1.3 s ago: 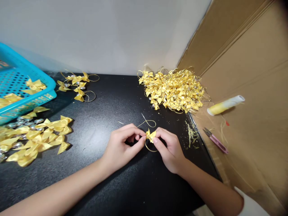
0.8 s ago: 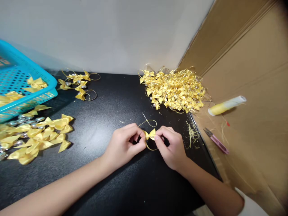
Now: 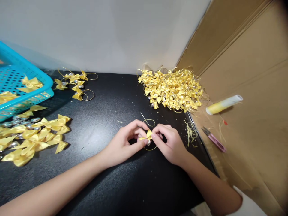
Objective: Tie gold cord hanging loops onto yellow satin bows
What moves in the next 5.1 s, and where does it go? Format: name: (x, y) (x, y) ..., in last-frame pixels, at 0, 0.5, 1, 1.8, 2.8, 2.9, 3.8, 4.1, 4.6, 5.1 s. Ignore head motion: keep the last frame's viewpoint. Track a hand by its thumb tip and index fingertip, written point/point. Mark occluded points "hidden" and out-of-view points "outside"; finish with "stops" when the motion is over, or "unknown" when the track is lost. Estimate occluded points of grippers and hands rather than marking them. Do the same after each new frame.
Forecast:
yellow satin bow with gold loop: (149, 136) (150, 137) (152, 137) (150, 134) (150, 133) (150, 133) (148, 138) (149, 143) (146, 139) (148, 137)
pink thread snips: (215, 140) (212, 138) (218, 140) (163, 140) (193, 125) (208, 132) (215, 137) stops
left hand: (149, 141)/(148, 132) (148, 140)/(149, 138) (151, 143)/(153, 135) (149, 138)/(147, 132) (149, 140)/(147, 134) (149, 140)/(147, 134) (145, 132)/(146, 126) (147, 134)/(143, 140) (137, 135)/(131, 143) (144, 138)/(141, 142)
right hand: (152, 134)/(153, 141) (210, 132)/(214, 129) (216, 139)/(215, 139) (163, 143)/(160, 142) (194, 131)/(190, 129) (204, 131)/(203, 130) (151, 135)/(152, 141) (153, 138)/(155, 144) (166, 131)/(168, 144) (155, 139)/(158, 150)

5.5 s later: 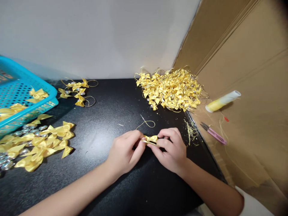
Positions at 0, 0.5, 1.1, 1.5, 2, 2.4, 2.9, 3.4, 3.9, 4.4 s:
yellow satin bow with gold loop: (150, 139) (148, 136) (152, 139) (152, 138) (149, 138) (148, 144) (148, 143) (148, 142) (162, 125) hidden
left hand: (143, 139)/(142, 145) (139, 138)/(137, 147) (144, 143)/(143, 148) (147, 143)/(145, 149) (145, 135)/(142, 147) (145, 136)/(140, 148) (145, 136)/(141, 148) (148, 143)/(145, 149) (147, 152)/(143, 157) (153, 181)/(141, 183)
right hand: (151, 142)/(154, 148) (160, 136)/(168, 151) (157, 141)/(160, 152) (155, 138)/(161, 145) (161, 135)/(162, 131) (153, 138)/(150, 139) (154, 140)/(152, 141) (154, 140)/(153, 143) (165, 119)/(164, 121) (143, 129)/(141, 125)

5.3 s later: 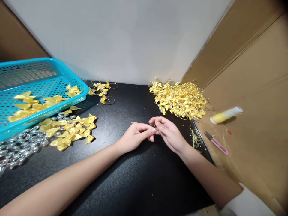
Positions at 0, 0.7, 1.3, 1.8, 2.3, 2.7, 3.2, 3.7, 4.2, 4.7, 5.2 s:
needle with gold cord: (155, 127) (156, 129) (154, 133) (152, 135) (152, 136) (152, 138) (152, 138) (151, 135) stops
left hand: (157, 131)/(156, 140) (152, 128)/(155, 131) (155, 136)/(153, 142) (154, 141)/(153, 147) (151, 136)/(152, 144) (149, 137)/(150, 147) (150, 141)/(150, 151) (148, 136)/(147, 146) (151, 136)/(154, 140) (149, 138)/(148, 148) (149, 135)/(149, 145)
right hand: (156, 122)/(154, 124) (158, 129)/(157, 133) (156, 133)/(155, 132) (153, 137)/(154, 140) (157, 135)/(156, 139) (156, 137)/(154, 142) (156, 137)/(155, 140) (150, 141)/(150, 137) (154, 136)/(153, 139) (150, 138)/(152, 139) (154, 136)/(155, 140)

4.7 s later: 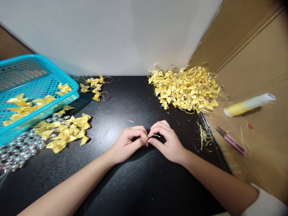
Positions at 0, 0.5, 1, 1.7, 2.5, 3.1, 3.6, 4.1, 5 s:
needle with gold cord: (152, 136) (150, 135) (148, 135) (150, 133) (147, 135) (147, 135) (145, 134) (145, 135) (147, 133)
left hand: (146, 138)/(145, 149) (146, 135)/(146, 146) (143, 134)/(144, 144) (145, 133)/(144, 144) (143, 132)/(137, 144) (144, 135)/(135, 145) (143, 133)/(137, 142) (143, 132)/(137, 142) (143, 131)/(140, 140)
right hand: (148, 138)/(150, 140) (152, 135)/(153, 140) (152, 136)/(152, 140) (156, 133)/(156, 136) (154, 133)/(154, 137) (153, 132)/(153, 136) (147, 138)/(148, 135) (149, 134)/(149, 137) (151, 132)/(151, 136)

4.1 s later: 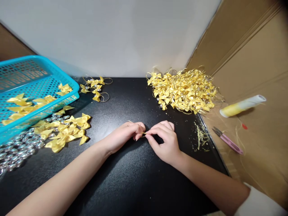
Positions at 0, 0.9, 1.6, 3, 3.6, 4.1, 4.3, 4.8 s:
needle with gold cord: (144, 134) (145, 132) (146, 128) (147, 134) (148, 135) stops
left hand: (142, 132)/(136, 141) (142, 131)/(138, 140) (146, 127)/(147, 133) (147, 137)/(149, 139) (147, 135)/(145, 141) (149, 136)/(149, 142) (147, 139)/(149, 141) (145, 137)/(147, 142)
right hand: (147, 134)/(147, 137) (149, 132)/(149, 136) (141, 141)/(145, 125) (152, 133)/(153, 127) (150, 137)/(156, 123) (152, 136)/(155, 129) stops

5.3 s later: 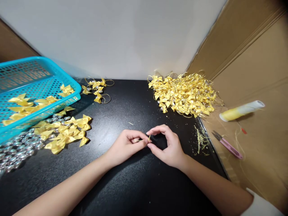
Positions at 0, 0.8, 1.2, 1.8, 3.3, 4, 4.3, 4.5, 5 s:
needle with gold cord: (148, 139) (150, 139) (148, 139) (149, 139) (145, 138) (145, 137) (146, 137) (147, 138) (162, 146)
left hand: (150, 142)/(150, 147) (150, 142)/(151, 151) (149, 139)/(146, 146) (148, 139)/(144, 147) (143, 138)/(142, 144) (141, 138)/(140, 144) (142, 139)/(140, 145) (142, 140)/(141, 146) (163, 145)/(157, 153)
right hand: (150, 144)/(151, 133) (150, 142)/(146, 138) (153, 139)/(153, 134) (149, 142)/(152, 134) (152, 138)/(154, 134) (156, 137)/(156, 128) (152, 135)/(150, 141) (156, 134)/(155, 138) (221, 132)/(220, 131)

